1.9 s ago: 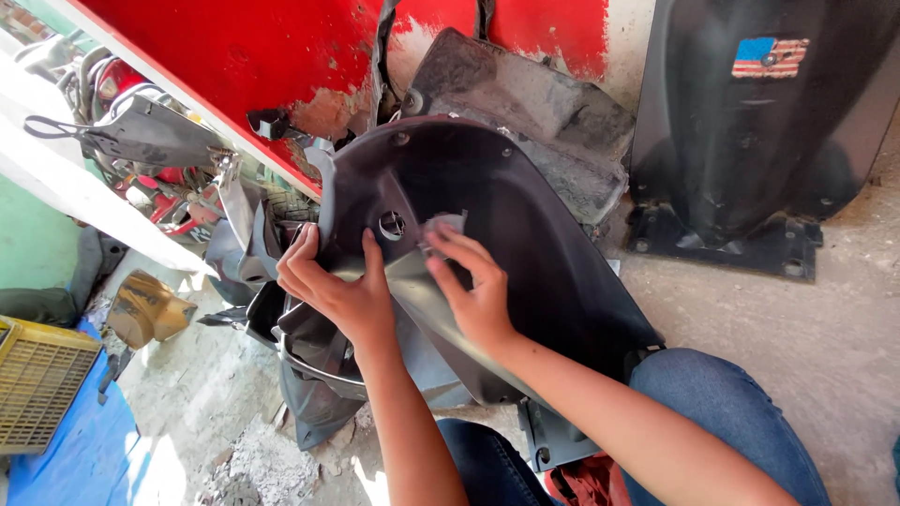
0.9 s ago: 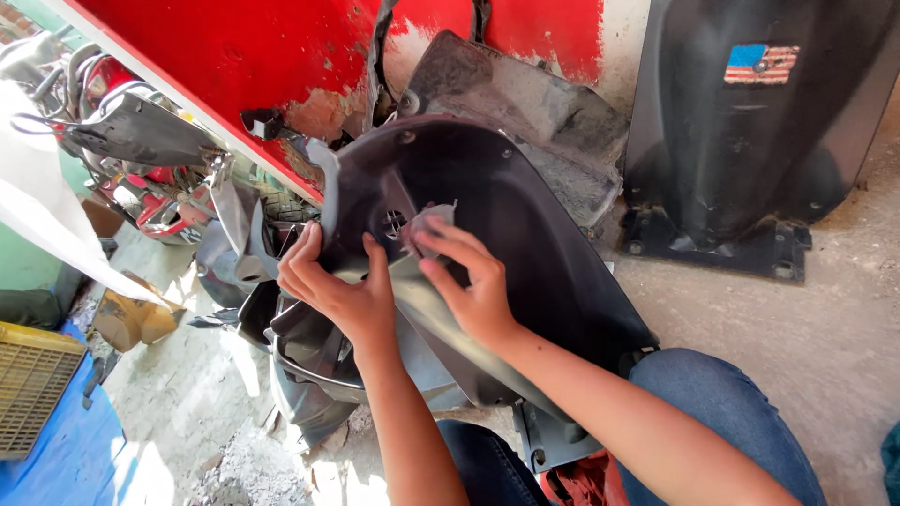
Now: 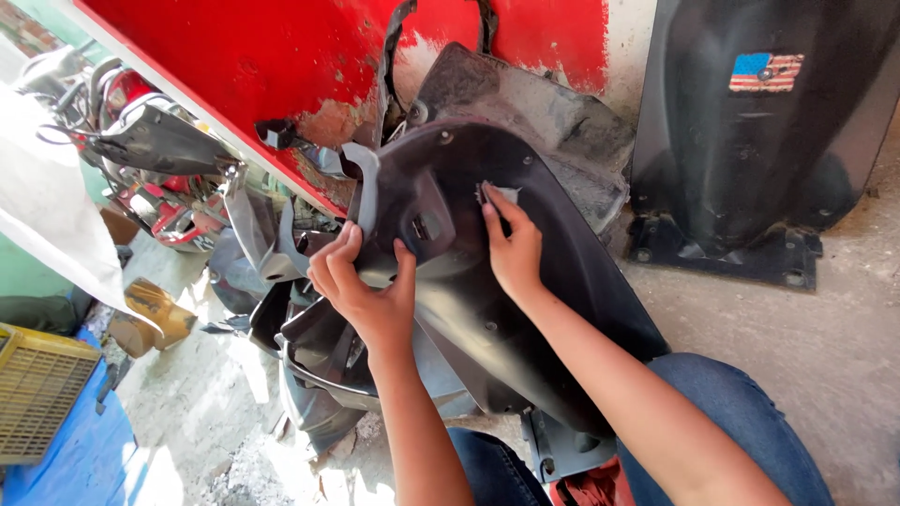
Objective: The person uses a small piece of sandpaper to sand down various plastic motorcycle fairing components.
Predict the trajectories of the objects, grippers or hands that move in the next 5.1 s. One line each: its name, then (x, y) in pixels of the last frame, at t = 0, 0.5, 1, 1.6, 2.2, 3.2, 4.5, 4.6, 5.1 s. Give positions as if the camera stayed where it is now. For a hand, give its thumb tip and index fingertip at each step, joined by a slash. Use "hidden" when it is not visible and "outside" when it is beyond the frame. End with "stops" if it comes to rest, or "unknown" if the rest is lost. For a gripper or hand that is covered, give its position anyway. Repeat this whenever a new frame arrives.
black plastic leg shield fairing with grey collar: (485, 271) (480, 272) (477, 263) (483, 265) (481, 258) (476, 263) stops
small piece of sandpaper: (499, 197) (475, 196) (471, 200) (496, 185) (462, 184) (462, 189) (494, 213) (465, 226) (502, 226)
left hand: (395, 245)/(359, 233) (391, 244)/(367, 232) (443, 231)/(417, 223) (446, 243)/(425, 228) (439, 244)/(416, 232) (439, 249)/(412, 235) (430, 247)/(408, 234) stops
right hand: (483, 207)/(484, 186) (456, 217)/(463, 186) (451, 225)/(461, 189) (482, 196)/(480, 179) (461, 210)/(455, 187) (465, 207)/(456, 182) (474, 230)/(474, 210) (462, 240)/(461, 217) (480, 240)/(481, 219)

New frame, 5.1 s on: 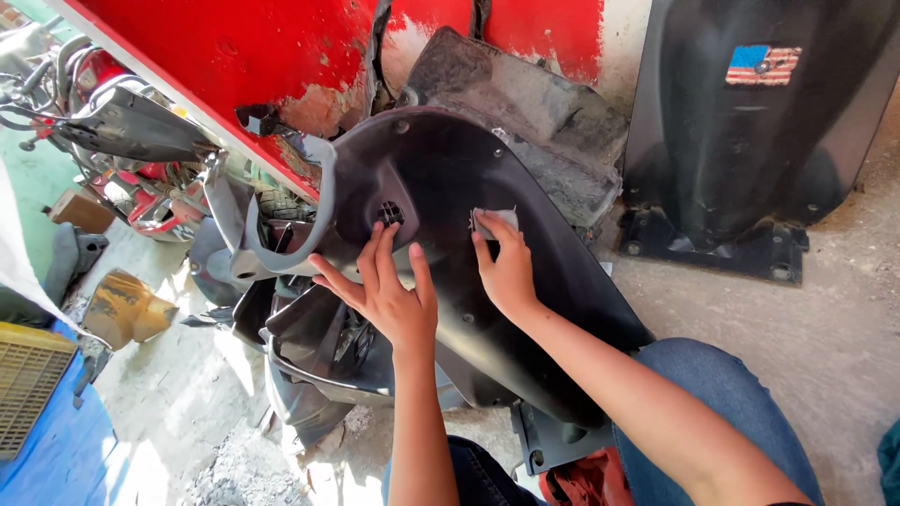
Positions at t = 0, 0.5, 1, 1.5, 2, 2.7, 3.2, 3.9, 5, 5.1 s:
small piece of sandpaper: (495, 222) (456, 228) (473, 221) (473, 212) (479, 217) (514, 197) (497, 194) (515, 205) (511, 220) (481, 236)
left hand: (413, 246)/(392, 227) (421, 244)/(398, 228) (408, 250)/(395, 235) (412, 250)/(399, 239) (419, 243)/(387, 242) (426, 244)/(395, 238) (432, 245)/(402, 241) (424, 246)/(392, 244) (409, 248)/(380, 246) (406, 248)/(378, 246)
right hand: (472, 237)/(473, 216) (448, 247)/(448, 221) (456, 239)/(455, 214) (461, 235)/(461, 208) (468, 234)/(469, 208) (496, 206)/(501, 187) (487, 203)/(490, 182) (493, 215)/(495, 196) (492, 229)/(495, 210) (472, 251)/(478, 226)

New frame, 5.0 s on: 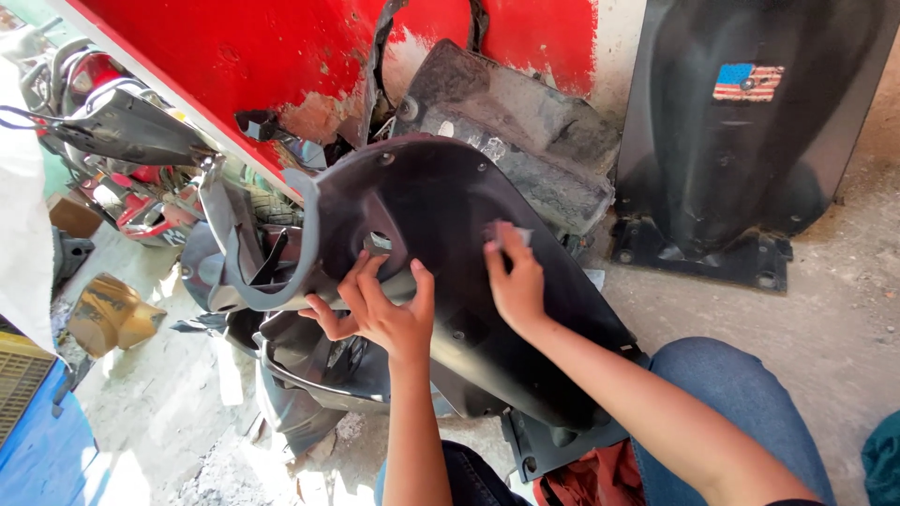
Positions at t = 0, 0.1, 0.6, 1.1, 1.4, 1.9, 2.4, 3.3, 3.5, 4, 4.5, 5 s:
small piece of sandpaper: (510, 236) (481, 251) (519, 242) (499, 249) (519, 247) (478, 273) (527, 261) (501, 279) (537, 276) (518, 284) (517, 284) (516, 268)
right hand: (492, 245)/(494, 226) (471, 266)/(478, 242) (496, 255)/(502, 236) (486, 266)/(487, 247) (501, 257)/(506, 239) (477, 290)/(478, 263) (505, 273)/(507, 254) (493, 294)/(496, 269) (511, 287)/(512, 268) (507, 301)/(510, 275) (504, 300)/(516, 273) (501, 284)/(506, 260)

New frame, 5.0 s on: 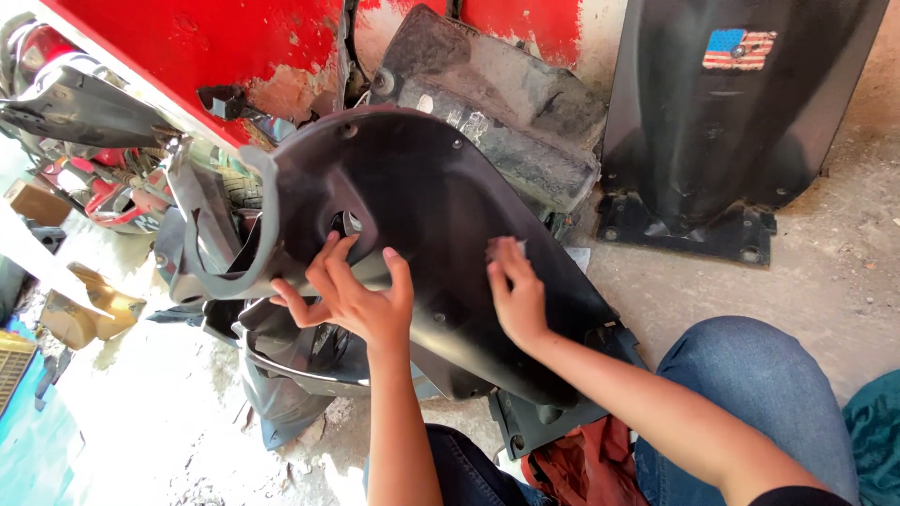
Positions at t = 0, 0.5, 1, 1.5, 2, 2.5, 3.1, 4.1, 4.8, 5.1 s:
black plastic leg shield fairing with grey collar: (432, 261) (433, 259) (438, 260) (444, 260) (446, 265) (448, 264) (444, 258) stops
small piece of sandpaper: (505, 250) (457, 269) (515, 224) (475, 225) (512, 209) (480, 229) (529, 252) (531, 264) (533, 264) (504, 265)
left hand: (384, 248)/(350, 239) (392, 250)/(359, 238) (401, 251)/(369, 238) (415, 251)/(381, 237) (419, 256)/(386, 235) (426, 251)/(390, 228) (414, 246)/(380, 227) (410, 245)/(369, 224) (415, 244)/(375, 221) (424, 246)/(381, 220)
right hand: (489, 267)/(494, 242) (453, 296)/(446, 265) (497, 246)/(498, 222) (479, 242)/(477, 212) (496, 232)/(496, 210) (473, 258)/(477, 226) (504, 271)/(510, 243) (512, 278)/(517, 252) (520, 281)/(522, 254) (496, 287)/(504, 255)

